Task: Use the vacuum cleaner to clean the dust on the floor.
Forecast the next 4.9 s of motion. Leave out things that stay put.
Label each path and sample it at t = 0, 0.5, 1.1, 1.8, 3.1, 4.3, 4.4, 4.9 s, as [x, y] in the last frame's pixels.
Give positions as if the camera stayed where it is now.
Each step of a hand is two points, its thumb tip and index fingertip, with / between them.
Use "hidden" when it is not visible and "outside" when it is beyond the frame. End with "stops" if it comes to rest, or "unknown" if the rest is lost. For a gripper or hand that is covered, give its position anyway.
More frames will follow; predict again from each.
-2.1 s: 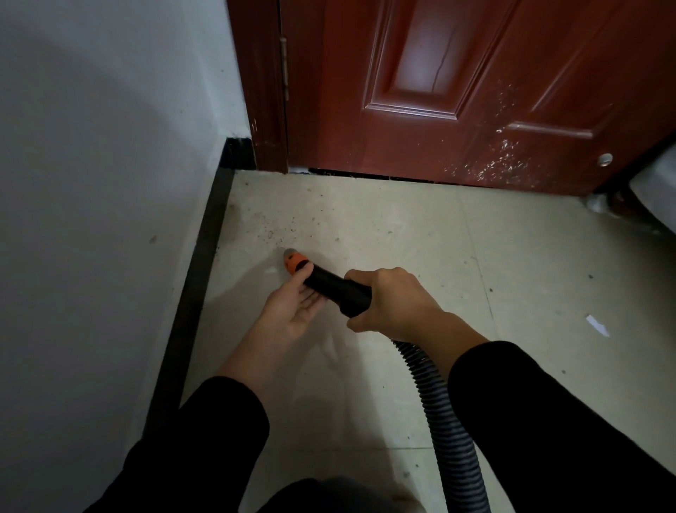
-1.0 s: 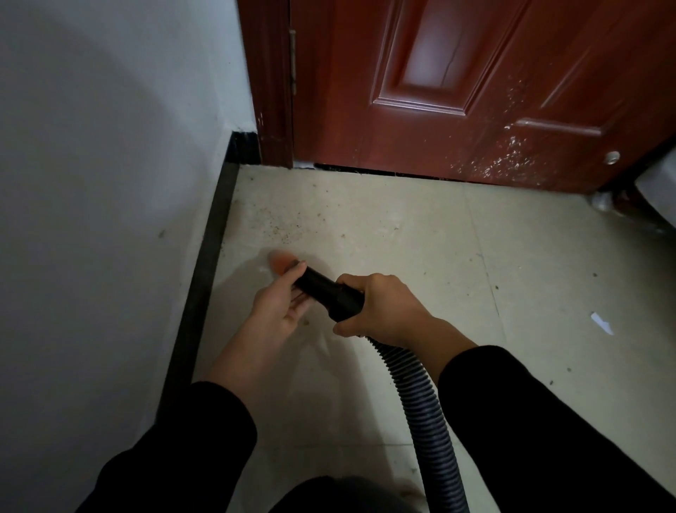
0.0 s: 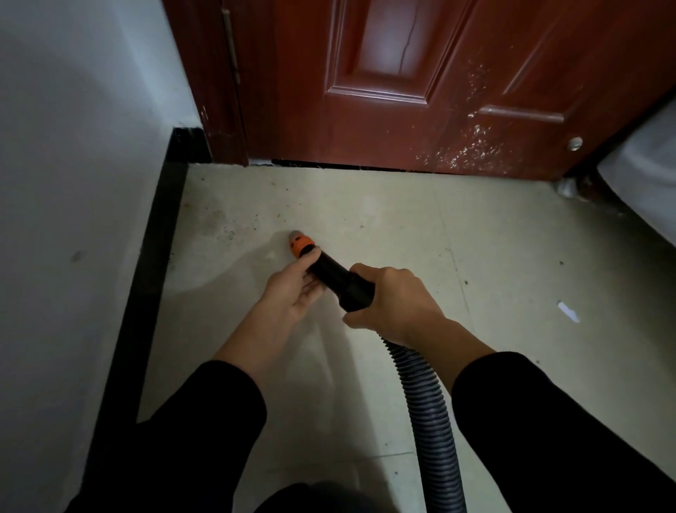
black ribbed vacuum hose with orange-collared nozzle: [355, 293] [363, 288] [339, 256] [301, 279] [304, 282] [261, 288] [258, 291] [240, 285]
left hand: [321, 251]/[323, 260] [329, 248]/[332, 257] [304, 223]/[305, 231] [255, 249]/[262, 259] [260, 250]/[267, 258] [208, 264]/[223, 273] [204, 269]/[221, 275] [198, 254]/[211, 262]
right hand: [347, 317]/[350, 290] [356, 311]/[358, 284] [336, 275]/[334, 252] [296, 302]/[293, 278] [299, 305]/[295, 280] [257, 310]/[246, 284] [255, 314]/[243, 288] [231, 302]/[227, 273]

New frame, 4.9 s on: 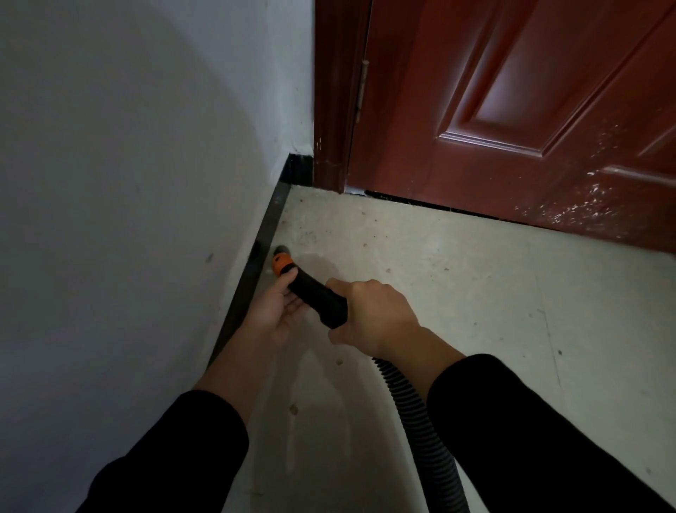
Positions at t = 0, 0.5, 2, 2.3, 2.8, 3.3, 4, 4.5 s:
black ribbed vacuum hose with orange-collared nozzle: [333, 310] [357, 296] [367, 269] [359, 269] [339, 273] [339, 260] [330, 251] [366, 252]
left hand: [299, 272]/[305, 280] [329, 257]/[331, 266] [335, 237]/[335, 248] [329, 237]/[330, 245] [312, 236]/[309, 243] [320, 221]/[315, 229] [313, 212]/[309, 222] [346, 214]/[343, 225]
right hand: [327, 326]/[327, 297] [354, 308]/[357, 278] [367, 276]/[367, 257] [357, 278]/[357, 256] [338, 283]/[340, 256] [339, 269]/[342, 237] [331, 257]/[335, 228] [366, 256]/[369, 231]

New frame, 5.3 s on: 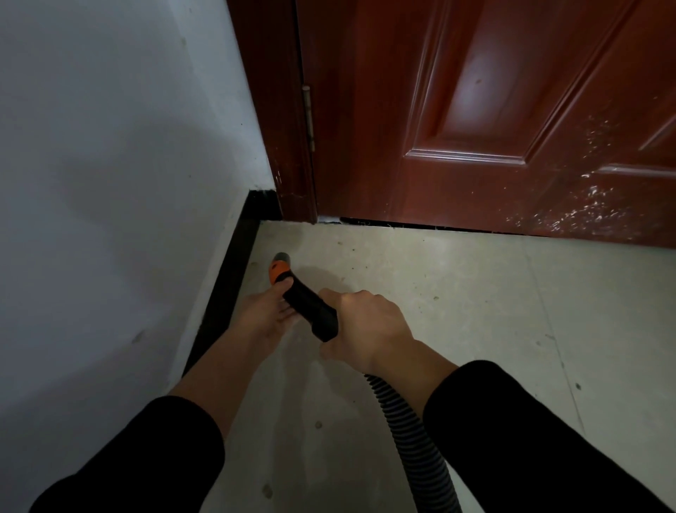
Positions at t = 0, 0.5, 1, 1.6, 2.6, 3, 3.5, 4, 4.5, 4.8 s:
black ribbed vacuum hose with orange-collared nozzle: [325, 323] [395, 313] [422, 342] [363, 374] [316, 383] [332, 408] [344, 438] outside outside outside
left hand: [292, 286]/[293, 293] [364, 270]/[362, 282] [384, 296]/[382, 310] [316, 329]/[321, 340] [261, 344]/[265, 355] [264, 376]/[271, 385] [265, 410]/[274, 419] [240, 491]/[251, 507] outside outside
right hand: [320, 334]/[320, 300] [390, 332]/[395, 296] [422, 363]/[424, 328] [359, 391]/[352, 351] [311, 408]/[295, 367] [331, 433]/[306, 401] [339, 459]/[309, 424] outside/[273, 490] outside outside

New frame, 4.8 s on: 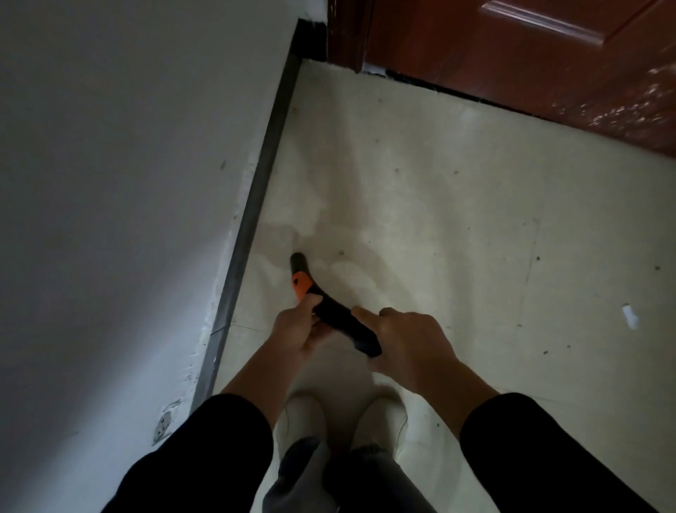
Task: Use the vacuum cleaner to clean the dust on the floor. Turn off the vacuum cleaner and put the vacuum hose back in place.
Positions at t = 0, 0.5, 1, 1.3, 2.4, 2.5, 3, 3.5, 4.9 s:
black ribbed vacuum hose with orange-collared nozzle: [365, 340] [400, 339] [451, 314] [491, 333] hidden hidden hidden hidden hidden
left hand: [323, 300]/[327, 309] [356, 272]/[351, 288] [405, 193]/[397, 211] [464, 177]/[448, 190] unknown
right hand: [359, 334]/[347, 295] [393, 348]/[391, 297] [427, 354]/[440, 289] [440, 380]/[456, 314] unknown

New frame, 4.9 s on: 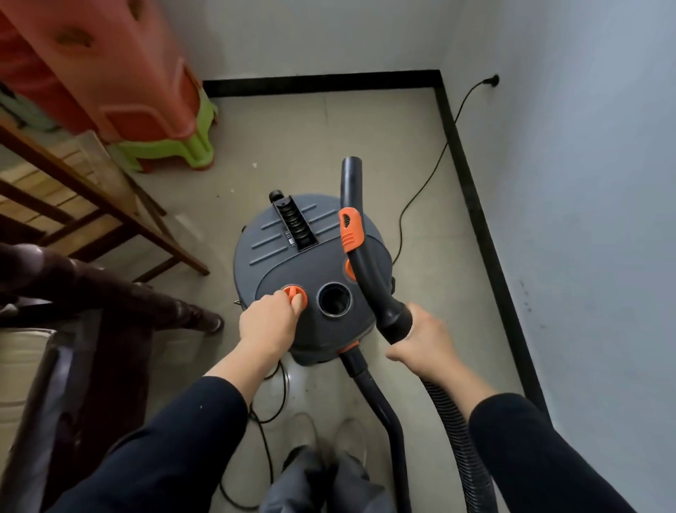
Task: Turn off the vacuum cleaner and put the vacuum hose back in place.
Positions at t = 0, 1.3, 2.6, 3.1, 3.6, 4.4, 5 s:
black ribbed vacuum hose with orange-collared nozzle: [394, 320] [338, 259] [305, 220] [320, 214] [365, 202] [309, 218] [264, 242]
left hand: [294, 294]/[284, 306] [291, 249]/[308, 235] [250, 265]/[243, 254] [242, 262]/[241, 244] [299, 185]/[304, 128] [263, 307]/[263, 271] [203, 278]/[210, 237]
right hand: [389, 351]/[397, 328] [345, 283]/[345, 258] [335, 218]/[329, 203] [375, 239]/[375, 219] [358, 243]/[367, 226] [333, 144]/[345, 141] [305, 222]/[319, 242]

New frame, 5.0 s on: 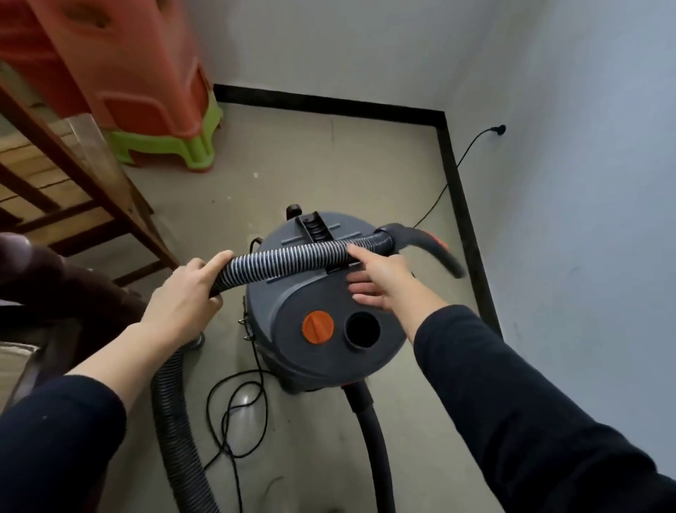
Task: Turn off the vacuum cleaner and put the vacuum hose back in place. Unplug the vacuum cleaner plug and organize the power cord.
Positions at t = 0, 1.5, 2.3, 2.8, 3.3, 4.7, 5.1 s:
black ribbed vacuum hose with orange-collared nozzle: [290, 260] [326, 250] [352, 233] [345, 193] stops
black power cord with plug: [446, 187] [446, 187] [446, 187] [446, 187] [446, 187] [434, 139] [439, 150]
left hand: [219, 294]/[232, 249] [292, 273]/[282, 239] [355, 232]/[338, 213] [418, 146]/[405, 156] [485, 123]/[478, 132] [451, 115]/[450, 122] [462, 96]/[470, 98]
right hand: [342, 245]/[351, 267] [383, 253]/[360, 231] [380, 242]/[350, 210] [440, 166]/[424, 145] [524, 123]/[514, 120] [501, 127]/[492, 124] [470, 141]/[458, 135]

